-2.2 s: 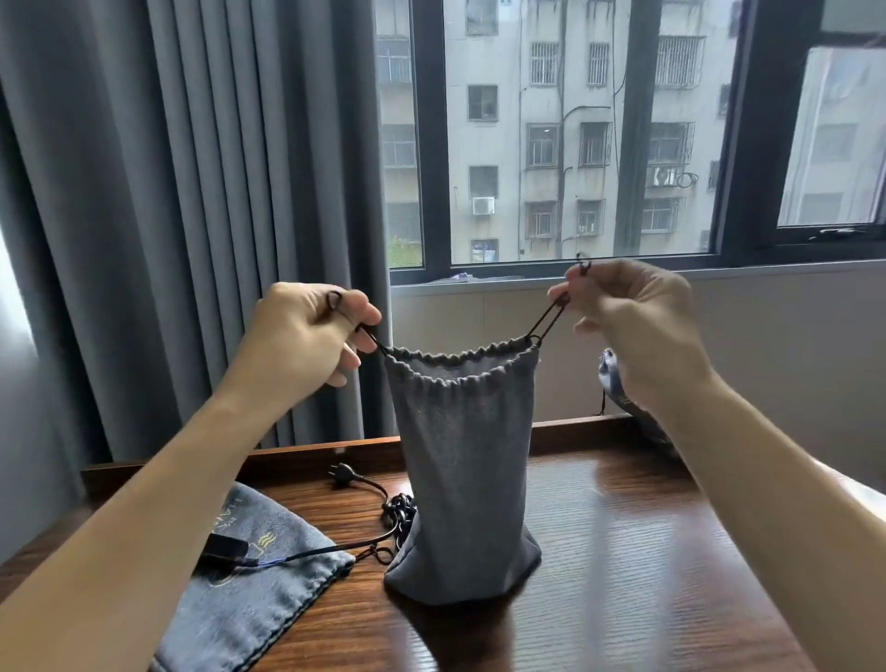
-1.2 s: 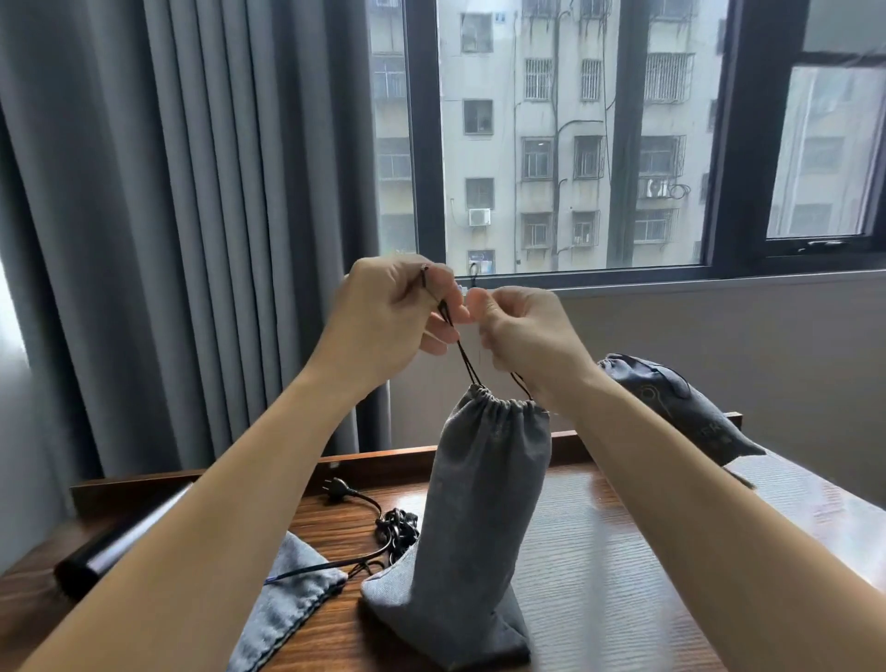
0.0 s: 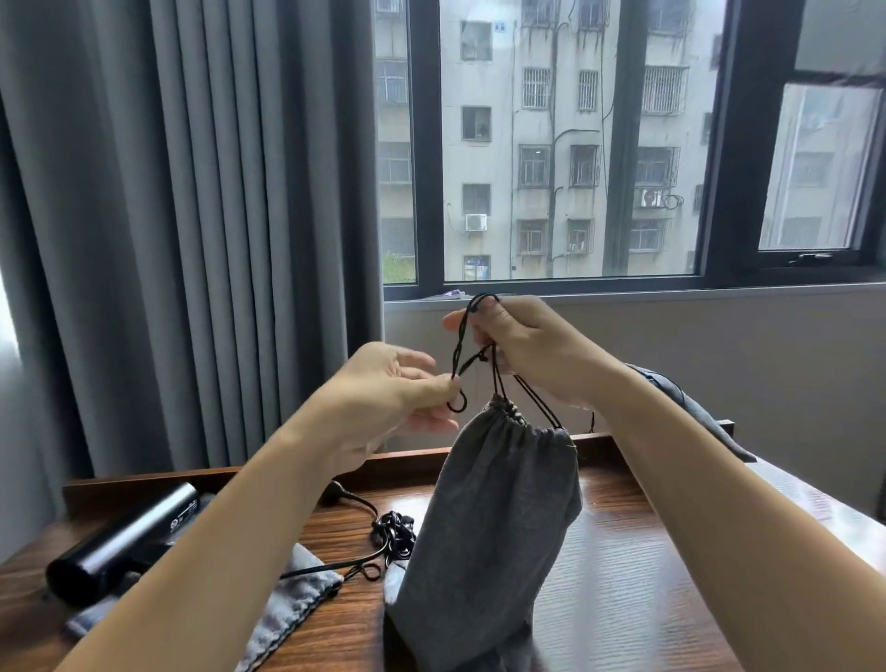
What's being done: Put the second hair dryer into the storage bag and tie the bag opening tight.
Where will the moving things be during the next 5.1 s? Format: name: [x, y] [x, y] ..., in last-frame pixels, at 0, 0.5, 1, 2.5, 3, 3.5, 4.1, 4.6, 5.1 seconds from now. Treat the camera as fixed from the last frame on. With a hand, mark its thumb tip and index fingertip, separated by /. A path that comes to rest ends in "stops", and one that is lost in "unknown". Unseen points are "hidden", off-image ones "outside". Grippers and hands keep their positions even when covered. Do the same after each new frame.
filled gray drawstring bag: [485, 540] [484, 548] [478, 546] [459, 538] [456, 540] [450, 556] [478, 529] [618, 523] [640, 455]
left hand: [464, 387]/[445, 368] [512, 397]/[503, 409] [485, 363]/[482, 348] [272, 371]/[254, 364] [426, 419]/[409, 397] [435, 472]/[432, 440] [465, 454]/[478, 454] [601, 427]/[614, 440] [652, 441]/[632, 427]
right hand: [480, 297]/[449, 326] [479, 307]/[449, 328] [480, 310]/[449, 328] [576, 396]/[558, 396] [555, 367]/[547, 383] [515, 431]/[492, 438] [486, 513]/[460, 485] [604, 475]/[603, 471] [668, 375]/[646, 416]

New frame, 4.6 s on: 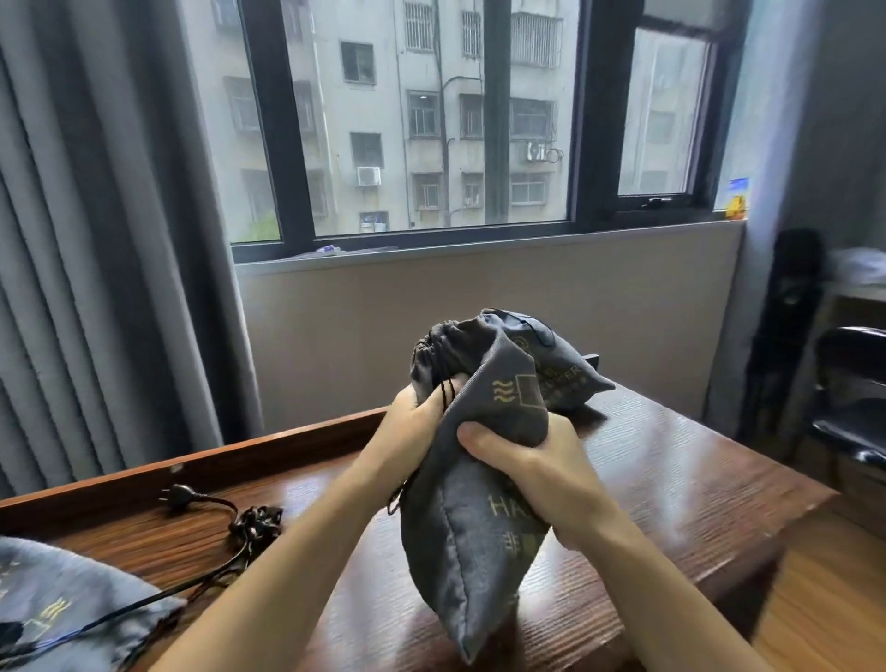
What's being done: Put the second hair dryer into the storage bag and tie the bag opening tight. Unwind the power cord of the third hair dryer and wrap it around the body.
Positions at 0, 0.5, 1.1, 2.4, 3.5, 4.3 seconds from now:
filled gray drawstring bag: [473, 485] [505, 405] [469, 380] [453, 387] [455, 377] [450, 403]
black hair dryer: [8, 636] hidden hidden hidden hidden outside
left hand: [466, 380]/[480, 391] [520, 386]/[505, 374] [457, 365]/[453, 362] [451, 410]/[415, 369] [445, 407]/[420, 374] outside
right hand: [464, 433]/[465, 428] [530, 318]/[515, 362] [451, 398]/[477, 350] [471, 415]/[484, 361] [466, 405]/[464, 392] [242, 560]/[262, 533]

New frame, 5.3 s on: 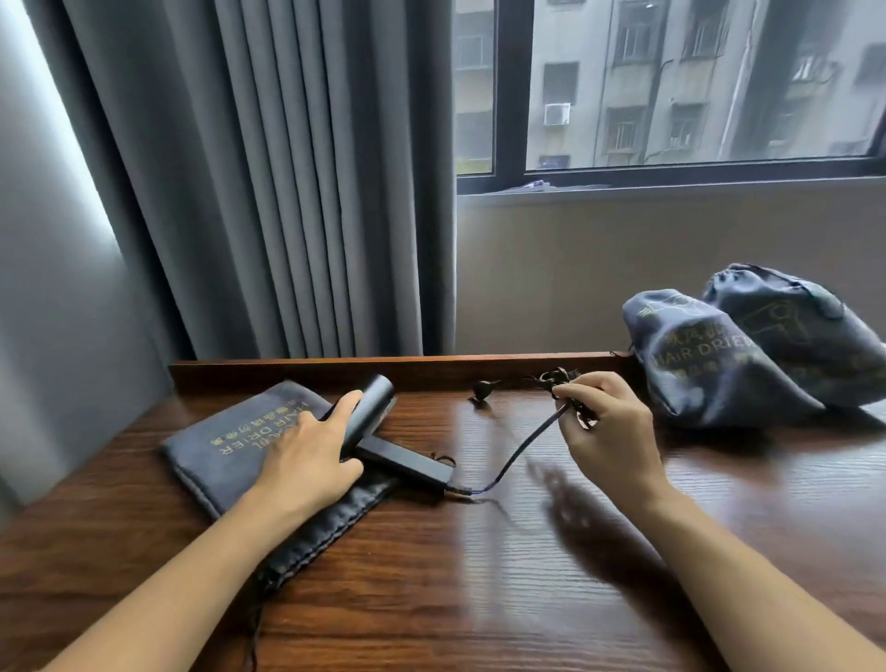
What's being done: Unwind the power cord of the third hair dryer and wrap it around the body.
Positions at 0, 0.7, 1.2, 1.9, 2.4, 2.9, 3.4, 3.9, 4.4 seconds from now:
black tangled power cord: [570, 395] [535, 408] [523, 427] [535, 457] [534, 458] [567, 441] [532, 470] [545, 476] [534, 447]
left hand: [356, 458]/[357, 387] [504, 391]/[522, 396] [525, 424]/[523, 420] [518, 423]/[517, 425] [524, 435]/[517, 433] [527, 449]/[518, 456] [499, 402]/[507, 419] [502, 429]/[504, 423] [496, 415]/[497, 420]
right hand: [569, 411]/[557, 392] [527, 436]/[548, 403] [516, 426]/[515, 377] [525, 424]/[530, 405] [528, 404]/[526, 431] [559, 386]/[559, 397] [515, 411]/[506, 430] [527, 416]/[520, 411] [518, 431]/[526, 404]

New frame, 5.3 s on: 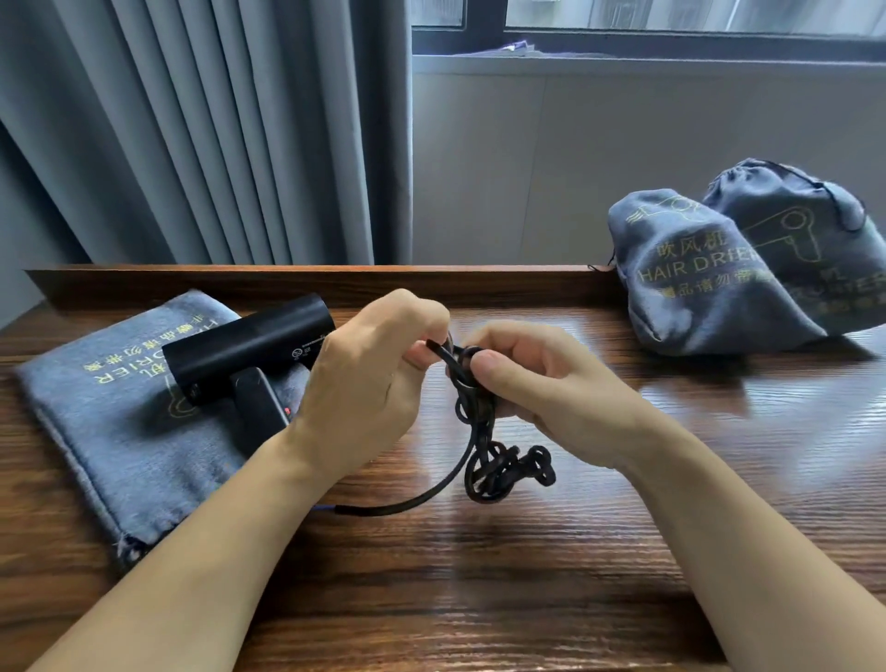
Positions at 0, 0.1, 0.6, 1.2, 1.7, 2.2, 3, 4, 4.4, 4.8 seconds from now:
black tangled power cord: [482, 423] [483, 424] [489, 405] [461, 401] [491, 468] [505, 443] [527, 421] [541, 427] [524, 427] [514, 412]
left hand: [420, 338]/[438, 333] [427, 336]/[438, 327] [463, 341]/[454, 359] [449, 333]/[457, 357] [440, 378]/[459, 411] [446, 344]/[456, 373] [459, 336]/[460, 318] [451, 332]/[481, 369] [468, 357]/[472, 307] [475, 371]/[470, 316]
right hand: [472, 363]/[455, 380] [472, 365]/[455, 378] [471, 343]/[470, 364] [473, 359]/[461, 367] [473, 405]/[484, 415] [456, 357]/[469, 390] [475, 364]/[485, 366] [493, 357]/[468, 328] [486, 352]/[467, 331] [477, 356]/[469, 330]

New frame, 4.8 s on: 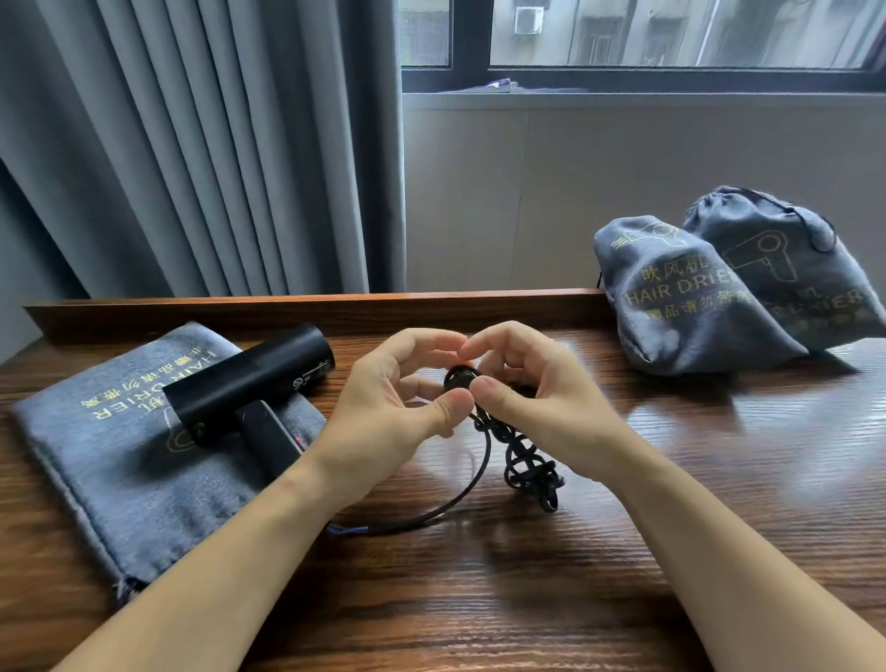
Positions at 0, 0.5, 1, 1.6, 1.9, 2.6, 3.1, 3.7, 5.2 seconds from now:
black tangled power cord: [509, 438] [506, 437] [511, 443] [524, 437] [518, 427] [511, 401] [498, 415] [497, 405] [467, 381]
left hand: [471, 399]/[465, 345] [469, 398]/[452, 370] [446, 384]/[444, 361] [468, 409]/[474, 362] [460, 384]/[452, 363] [391, 322]/[418, 331] [432, 345]/[443, 321] [475, 409]/[468, 380] [447, 379]/[457, 384]
right hand: [472, 385]/[464, 359] [459, 391]/[448, 357] [460, 385]/[442, 360] [488, 352]/[472, 357] [502, 339]/[484, 339] [504, 367]/[484, 330] [487, 368]/[480, 342] [480, 409]/[472, 338] [477, 388]/[492, 349]

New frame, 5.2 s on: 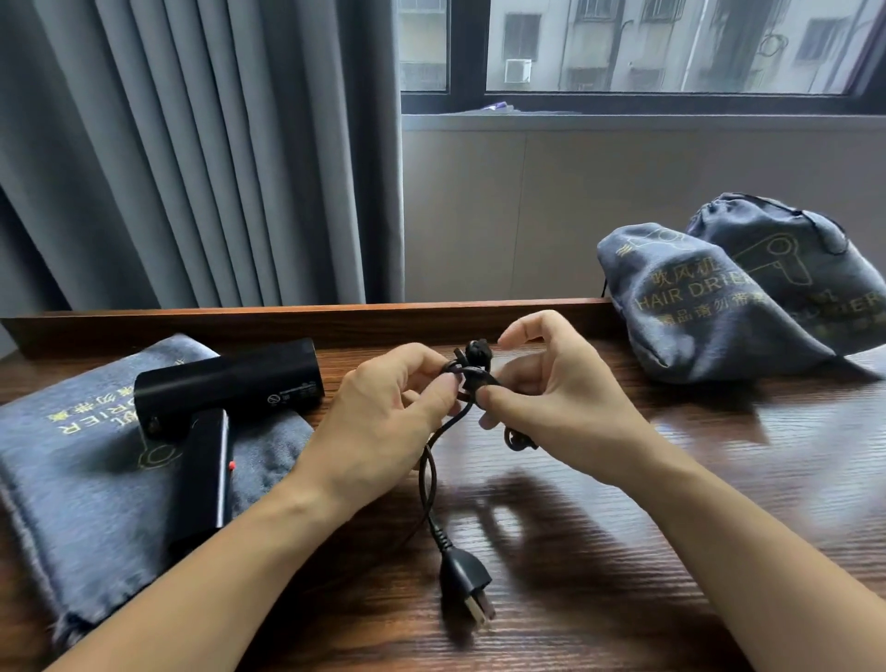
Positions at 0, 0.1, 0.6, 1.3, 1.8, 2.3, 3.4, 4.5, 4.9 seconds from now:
black tangled power cord: [473, 384] [473, 384] [451, 388] [465, 385] [446, 387] [444, 385] [457, 420] [437, 429] [432, 433]
left hand: [453, 381]/[463, 386] [449, 384]/[462, 390] [422, 378]/[458, 400] [441, 376]/[447, 376] [441, 369]/[429, 385] [399, 345]/[402, 369] [411, 367]/[409, 378] [391, 332]/[420, 341] [400, 331]/[423, 337]
right hand: [485, 392]/[500, 349] [484, 395]/[504, 361] [467, 399]/[467, 391] [478, 402]/[478, 400] [471, 403]/[469, 410] [479, 398]/[474, 393] [494, 405]/[488, 404] [475, 385]/[497, 387] [482, 372]/[492, 405]

